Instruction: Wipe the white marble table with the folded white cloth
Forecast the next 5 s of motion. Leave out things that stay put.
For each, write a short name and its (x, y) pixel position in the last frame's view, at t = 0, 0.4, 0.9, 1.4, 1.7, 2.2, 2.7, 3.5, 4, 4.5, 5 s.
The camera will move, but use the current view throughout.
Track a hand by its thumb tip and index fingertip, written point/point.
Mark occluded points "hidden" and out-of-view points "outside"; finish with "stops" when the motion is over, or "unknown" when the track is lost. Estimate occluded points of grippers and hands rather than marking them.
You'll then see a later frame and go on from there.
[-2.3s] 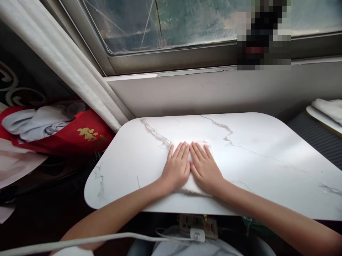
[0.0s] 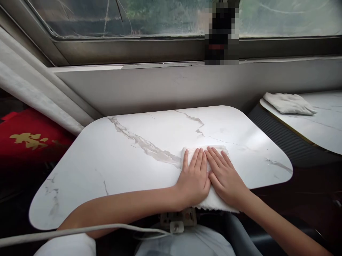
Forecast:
folded white cloth: (208, 177) (201, 127) (200, 115) (218, 148) (242, 172) (226, 130) (230, 116) (259, 168) (227, 129) (205, 114) (212, 150)
left hand: (210, 172)/(208, 153) (199, 123)/(197, 114) (200, 112)/(198, 105) (222, 144)/(216, 131) (248, 169)/(240, 151) (227, 125)/(223, 116) (233, 112)/(228, 106) (266, 167)/(258, 150) (229, 125)/(227, 116) (206, 111)/(205, 104) (215, 147)/(213, 134)
right hand: (209, 170)/(204, 149) (201, 122)/(197, 114) (203, 112)/(199, 106) (222, 143)/(215, 131) (246, 169)/(241, 150) (229, 124)/(223, 116) (235, 112)/(228, 106) (264, 166)/(259, 147) (231, 124)/(227, 116) (209, 110)/(206, 104) (216, 147)/(211, 131)

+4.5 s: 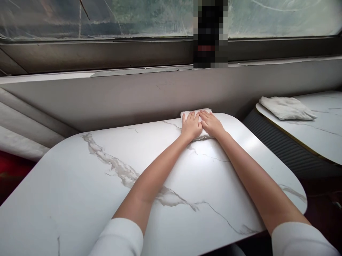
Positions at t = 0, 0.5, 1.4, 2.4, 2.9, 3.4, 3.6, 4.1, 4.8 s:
folded white cloth: (198, 124) (207, 174) (170, 135) (155, 180) (123, 226) (127, 135) (124, 136) (96, 174) (17, 234)
left hand: (199, 122)/(197, 114) (210, 172)/(208, 153) (167, 129)/(166, 121) (152, 173)/(155, 155) (119, 214)/(127, 186) (123, 132)/(126, 123) (119, 131)/(122, 123) (89, 170)/(95, 154) (5, 227)/(27, 197)
right hand: (202, 121)/(198, 113) (211, 170)/(205, 149) (171, 132)/(170, 122) (155, 177)/(155, 156) (118, 232)/(118, 192) (126, 131)/(127, 122) (121, 131)/(122, 122) (89, 172)/(95, 153) outside/(12, 202)

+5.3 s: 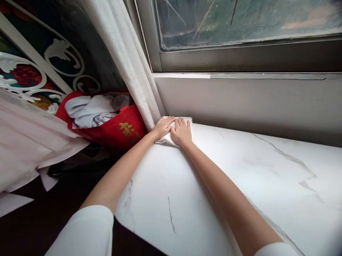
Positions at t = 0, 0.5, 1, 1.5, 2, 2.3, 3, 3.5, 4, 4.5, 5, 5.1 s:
folded white cloth: (173, 131) (171, 133) (156, 198) (183, 166) (205, 133) (206, 139) outside (230, 157) (237, 148) (281, 234) outside (303, 230)
left hand: (171, 126)/(176, 119) (168, 129)/(171, 121) (152, 188)/(160, 168) (181, 159)/(184, 146) (203, 127)/(205, 121) (205, 135)/(206, 126) (232, 251)/(239, 215) (232, 150)/(232, 138) (237, 143)/(237, 133) (284, 226)/(276, 194) outside/(314, 218) (314, 227)/(303, 194)
right hand: (173, 127)/(176, 119) (170, 129)/(172, 121) (152, 200)/(155, 171) (185, 158)/(184, 145) (208, 128)/(207, 120) (209, 135)/(209, 126) outside/(240, 227) (236, 149)/(233, 137) (244, 145)/(239, 134) (287, 231)/(275, 196) (328, 255)/(307, 211) (318, 224)/(297, 190)

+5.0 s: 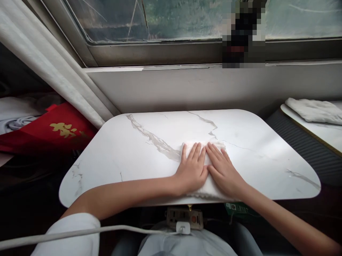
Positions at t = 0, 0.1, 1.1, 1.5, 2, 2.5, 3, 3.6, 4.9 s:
folded white cloth: (206, 169) (204, 157) (213, 128) (233, 176) (230, 150) (229, 120) (243, 135) (288, 176) (246, 121)
left hand: (208, 165)/(206, 148) (206, 152)/(204, 138) (214, 125)/(213, 116) (240, 174)/(234, 155) (234, 146)/(231, 134) (231, 116)/(228, 109) (247, 131)/(241, 121) (300, 173)/(287, 154) (247, 118)/(244, 111)
right hand: (209, 162)/(203, 146) (208, 151)/(203, 138) (217, 124)/(213, 116) (238, 171)/(233, 151) (236, 143)/(231, 132) (233, 115)/(229, 109) (248, 130)/(241, 122) (295, 169)/(284, 155) (250, 117)/(243, 112)

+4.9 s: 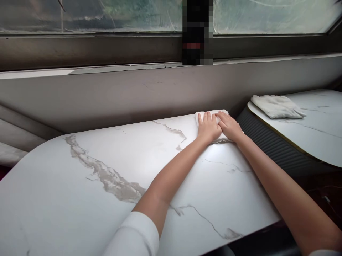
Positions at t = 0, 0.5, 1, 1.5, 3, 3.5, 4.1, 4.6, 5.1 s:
folded white cloth: (216, 126) (227, 178) (189, 189) (169, 132) (123, 210) (132, 132) (118, 156) outside (71, 182)
left hand: (217, 123)/(213, 114) (232, 178)/(228, 156) (191, 188)/(190, 164) (169, 128)/(168, 119) (117, 200)/(123, 175) (127, 127)/(131, 120) (114, 150)/(118, 137) outside/(54, 222) (66, 175)/(74, 158)
right hand: (219, 122)/(213, 115) (233, 174)/(227, 153) (194, 183)/(189, 163) (172, 127)/(168, 120) (126, 204)/(127, 175) (130, 128)/(132, 119) (115, 151)/(119, 137) outside/(43, 230) (64, 176)/(74, 156)

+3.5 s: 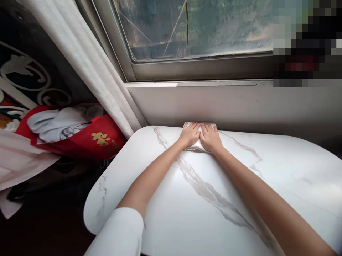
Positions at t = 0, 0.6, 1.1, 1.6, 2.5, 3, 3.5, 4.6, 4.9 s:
folded white cloth: (200, 137) (191, 154) (158, 228) (160, 162) (142, 148) (117, 200) (123, 185) (154, 146) (158, 187)
left hand: (198, 131)/(200, 126) (190, 148)/(193, 138) (156, 212)/(165, 188) (159, 156)/(162, 145) (140, 143)/(146, 135) (114, 192)/(124, 172) (121, 179)/(129, 163) (153, 142)/(155, 134) (157, 181)/(162, 162)
right hand: (201, 133)/(202, 126) (192, 149)/(193, 138) (158, 230)/(159, 190) (160, 156)/(163, 144) (140, 144)/(146, 134) (111, 200)/(121, 174) (121, 180)/(128, 162) (154, 145)/(156, 133) (158, 188)/(158, 166)

